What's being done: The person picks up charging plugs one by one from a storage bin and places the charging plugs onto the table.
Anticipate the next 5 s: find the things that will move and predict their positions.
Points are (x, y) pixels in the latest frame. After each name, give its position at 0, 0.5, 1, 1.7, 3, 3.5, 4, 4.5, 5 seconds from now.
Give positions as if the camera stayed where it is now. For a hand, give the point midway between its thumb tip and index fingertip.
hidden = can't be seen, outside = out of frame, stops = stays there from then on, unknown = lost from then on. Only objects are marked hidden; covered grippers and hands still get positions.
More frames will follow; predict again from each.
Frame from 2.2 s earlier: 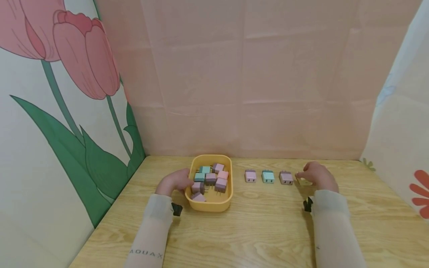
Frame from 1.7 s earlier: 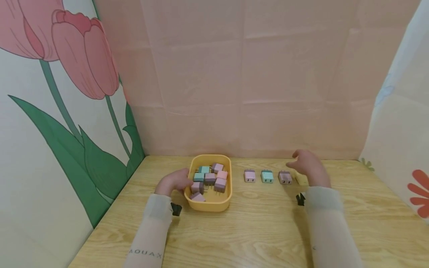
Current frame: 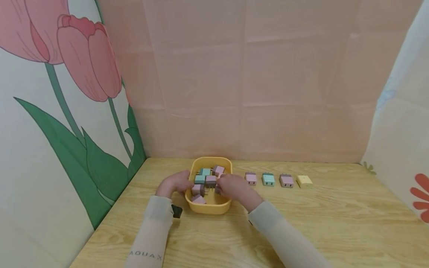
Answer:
purple charging plug: (219, 188) (219, 189) (219, 190) (218, 193) (218, 194) (216, 195) stops
right hand: (231, 190) (230, 190) (229, 191) (228, 194) (228, 194) (227, 197) (224, 197) stops

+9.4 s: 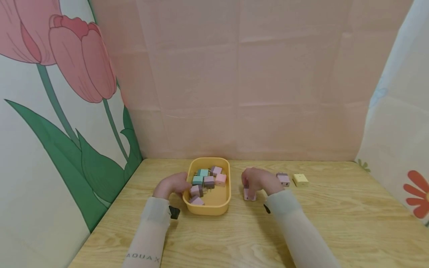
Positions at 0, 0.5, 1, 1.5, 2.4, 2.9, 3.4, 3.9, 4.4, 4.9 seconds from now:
right hand: (258, 193) (258, 193) (258, 192) (258, 191) (245, 180) (217, 194) (208, 202) (211, 202) (215, 203) (208, 203)

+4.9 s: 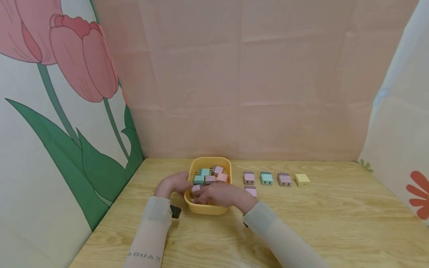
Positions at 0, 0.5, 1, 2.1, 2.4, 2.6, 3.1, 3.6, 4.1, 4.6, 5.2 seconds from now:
purple charging plug: (198, 201) (199, 201) (203, 201) (210, 199) (211, 200) (211, 200) (211, 200) (211, 199) (211, 200) (214, 193) (218, 183)
right hand: (210, 202) (212, 202) (214, 202) (218, 198) (217, 199) (217, 199) (217, 199) (216, 199) (216, 198) (221, 194) (226, 186)

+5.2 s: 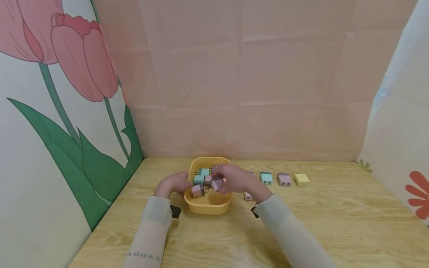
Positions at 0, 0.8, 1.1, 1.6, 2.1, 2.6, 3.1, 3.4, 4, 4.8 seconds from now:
purple charging plug: (218, 183) (240, 177) (247, 176) (262, 180) (268, 187) (269, 192) stops
right hand: (226, 186) (248, 179) (255, 178) (271, 181) (279, 188) (281, 191) (280, 193) (280, 192) (279, 192) (267, 176)

